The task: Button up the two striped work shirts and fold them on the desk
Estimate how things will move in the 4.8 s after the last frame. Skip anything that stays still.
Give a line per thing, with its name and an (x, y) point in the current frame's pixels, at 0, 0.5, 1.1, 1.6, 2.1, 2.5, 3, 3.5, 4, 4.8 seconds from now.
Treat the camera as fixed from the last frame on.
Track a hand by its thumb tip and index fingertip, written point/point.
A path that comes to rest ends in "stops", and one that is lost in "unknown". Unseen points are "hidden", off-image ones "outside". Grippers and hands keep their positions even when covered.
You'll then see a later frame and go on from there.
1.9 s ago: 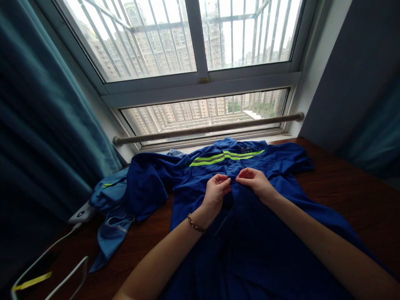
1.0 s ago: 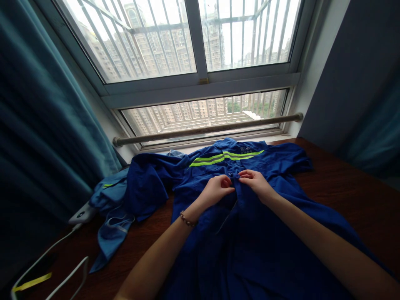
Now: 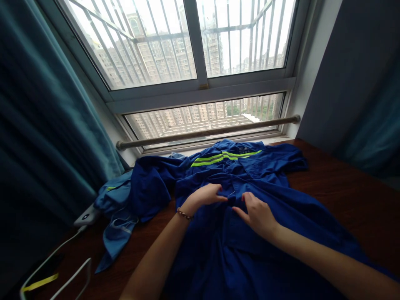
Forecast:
dark blue striped work shirt: (241, 215) (243, 215) (249, 212) (250, 213) (250, 213) (247, 213) (244, 214) (241, 214) stops
left hand: (226, 200)/(223, 194) (232, 234)/(246, 208) (241, 239)/(243, 251) (250, 245)/(251, 242) (245, 226)/(243, 219) (235, 201)/(234, 195) (236, 198)/(237, 189) (237, 191)/(233, 188) (238, 190)/(234, 188) (240, 192)/(238, 190)
right hand: (235, 207)/(241, 200) (259, 218)/(260, 219) (293, 176)/(294, 177) (291, 180)/(290, 178) (294, 179)/(294, 178) (300, 184)/(291, 177) (270, 194)/(272, 191) (240, 189)/(245, 191) (243, 188)/(243, 190) (243, 187)/(244, 193)

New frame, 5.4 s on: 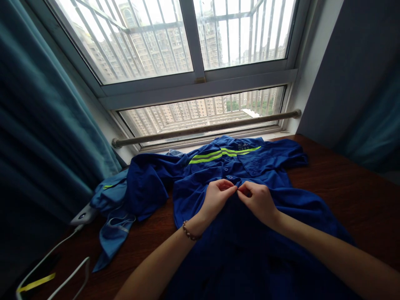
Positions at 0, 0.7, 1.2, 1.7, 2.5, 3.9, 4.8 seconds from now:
dark blue striped work shirt: (241, 212) (241, 212) (241, 211) (242, 217) (253, 219) (241, 205) (242, 207)
left hand: (239, 188)/(237, 189) (238, 183)/(237, 188) (240, 187)/(240, 185) (234, 189)/(233, 185) (255, 224)/(249, 213) (238, 182)/(233, 178) (238, 183)/(231, 184)
right hand: (239, 191)/(240, 196) (240, 181)/(244, 187) (242, 179)/(245, 183) (248, 206)/(238, 195) (272, 194)/(273, 192) (246, 171)/(246, 174) (243, 186)/(240, 184)

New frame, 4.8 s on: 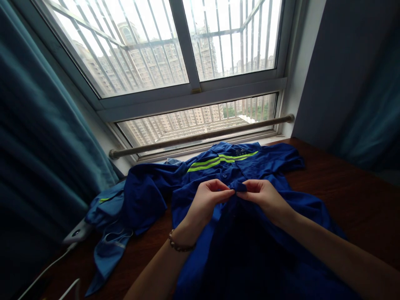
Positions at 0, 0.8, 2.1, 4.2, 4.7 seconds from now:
dark blue striped work shirt: (241, 215) (238, 216) (239, 216) (246, 230) (246, 230)
right hand: (240, 194)/(237, 192) (238, 192)/(238, 201) (237, 193)/(236, 194) unknown

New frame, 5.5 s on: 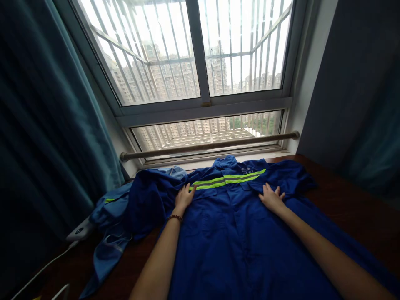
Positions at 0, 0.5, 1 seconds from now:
left hand: (195, 187)/(190, 184) (190, 188)/(186, 185) (181, 178)/(183, 178)

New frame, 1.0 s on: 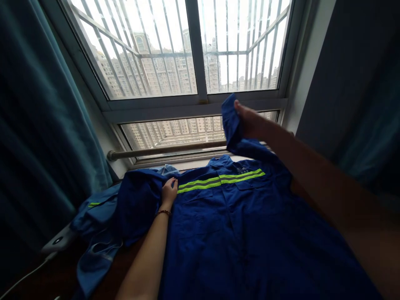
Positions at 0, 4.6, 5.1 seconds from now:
right hand: (237, 103)/(226, 124) (213, 195)/(215, 187) (213, 195)/(215, 187)

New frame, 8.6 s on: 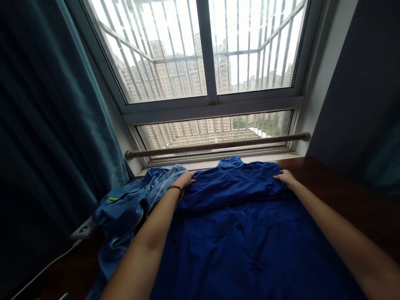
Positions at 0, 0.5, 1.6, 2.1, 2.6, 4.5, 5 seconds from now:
dark blue striped work shirt: (245, 227) (246, 227) (244, 222) (242, 216) (256, 242) hidden (265, 240)
left hand: (195, 178)/(194, 177) (204, 174)/(201, 167) unknown
right hand: (275, 175)/(278, 171) (262, 172)/(264, 163) (271, 163)/(275, 162) (276, 139)/(280, 139) (333, 159)/(326, 156) unknown

